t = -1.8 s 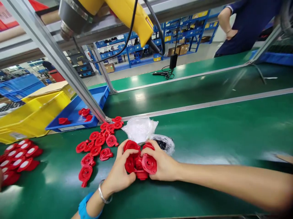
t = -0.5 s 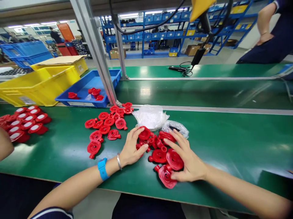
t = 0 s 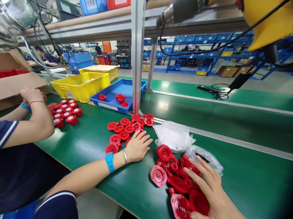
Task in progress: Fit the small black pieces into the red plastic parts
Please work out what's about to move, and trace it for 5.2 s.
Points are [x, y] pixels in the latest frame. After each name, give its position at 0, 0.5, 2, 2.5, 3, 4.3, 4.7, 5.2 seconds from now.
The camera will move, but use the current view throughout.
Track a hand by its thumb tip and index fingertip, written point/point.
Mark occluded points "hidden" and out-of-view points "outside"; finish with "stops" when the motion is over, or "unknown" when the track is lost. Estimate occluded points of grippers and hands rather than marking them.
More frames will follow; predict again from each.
bunch of red plastic parts: [181, 179] [179, 166] stops
pile of red plastic parts: [128, 129] [129, 119] [154, 109] stops
left hand: [203, 149]/[207, 142] [184, 139]/[189, 137] [227, 148]/[225, 146] [230, 144]/[229, 144] [230, 170]/[223, 168] [230, 171]/[225, 173] [232, 171]/[226, 173] [228, 166]/[223, 171]
right hand: [241, 204]/[239, 169] [203, 129]/[198, 115] [252, 161]/[249, 166] [253, 157]/[254, 162] [248, 172]/[245, 175] [234, 173]/[231, 172] [234, 177]/[232, 173] [235, 171]/[233, 167]

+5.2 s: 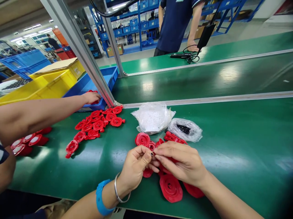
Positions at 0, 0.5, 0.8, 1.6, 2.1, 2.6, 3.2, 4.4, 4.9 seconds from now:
round red plastic part: [147, 172] [147, 172] [147, 172] [147, 172] [145, 162] [149, 154] [150, 156] [155, 157] [156, 154]
left hand: [206, 154]/[205, 158] [206, 156]/[205, 161] [206, 156]/[204, 160] [209, 157]/[205, 162] [199, 179]/[203, 159] [199, 165]/[206, 157] [201, 166]/[204, 147] [199, 166]/[207, 148] [205, 167]/[206, 146]
right hand: [214, 156]/[209, 155] [211, 158]/[207, 157] [214, 158]/[208, 157] [213, 159]/[206, 158] [215, 155]/[209, 156] [214, 153]/[209, 154] [212, 158]/[207, 158] [208, 157]/[205, 146] [209, 155]/[208, 151]

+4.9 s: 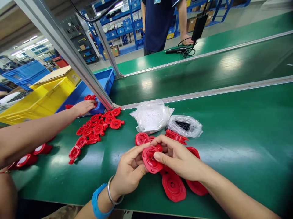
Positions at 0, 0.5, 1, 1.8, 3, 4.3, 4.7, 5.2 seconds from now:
round red plastic part: [152, 159] [149, 163] [101, 146] [106, 140] stops
small black piece: hidden hidden [176, 130] hidden [150, 165] [144, 156] [146, 155] [150, 158]
left hand: [204, 168]/[204, 146] [207, 171]/[205, 148] [164, 143]/[164, 139] [203, 123]/[204, 124] [209, 160]/[210, 160] [201, 154]/[201, 158] [202, 152]/[202, 157] [204, 157]/[204, 159]
right hand: [207, 155]/[206, 151] [205, 158]/[207, 153] [235, 125]/[234, 123] [236, 125]/[235, 131] [214, 158]/[207, 161] [206, 161]/[197, 161] [208, 156]/[201, 152] [208, 158]/[203, 158]

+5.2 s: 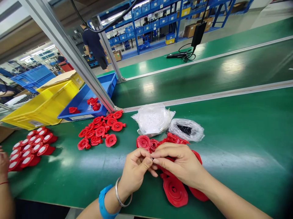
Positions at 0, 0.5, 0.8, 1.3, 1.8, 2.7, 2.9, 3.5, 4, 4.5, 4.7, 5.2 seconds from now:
round red plastic part: hidden hidden hidden hidden hidden hidden hidden [152, 152] [153, 159] [158, 180] [162, 187] [163, 191]
small black piece: [152, 159] [152, 157] [150, 152] [151, 153] [152, 152] [152, 154] [157, 154] hidden hidden hidden hidden hidden
left hand: [205, 159]/[205, 162] [206, 158]/[205, 162] [203, 155]/[203, 161] [204, 153]/[204, 159] [206, 156]/[206, 160] [206, 160]/[208, 165] [205, 158]/[203, 157] [209, 167]/[199, 141] [214, 175]/[203, 145] [217, 182]/[207, 148] [216, 180]/[210, 150] [216, 181]/[210, 150]
right hand: [209, 160]/[204, 160] [211, 161]/[203, 160] [209, 162]/[201, 161] [210, 157]/[202, 154] [210, 157]/[204, 155] [213, 160]/[205, 159] [216, 157]/[211, 158] [214, 153]/[209, 153] [213, 154]/[208, 153] [213, 157]/[211, 158] [213, 159]/[212, 160] [212, 159]/[211, 161]

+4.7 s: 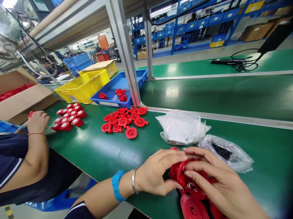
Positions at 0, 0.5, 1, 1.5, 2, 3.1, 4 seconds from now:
round red plastic part: [182, 173] [183, 178] [180, 151] [178, 147] [179, 148] [177, 142] [190, 163]
left hand: [241, 192]/[245, 159] [242, 194]/[244, 159] [244, 201]/[237, 154] [241, 196]/[233, 151] [241, 198]/[235, 153] [237, 190]/[232, 148] [221, 163]/[227, 154]
right hand: [243, 170]/[240, 171] [243, 170]/[239, 171] [246, 167]/[239, 165] [250, 176]/[237, 163] [249, 179]/[235, 171] [251, 177]/[237, 165] [246, 172]/[245, 152]

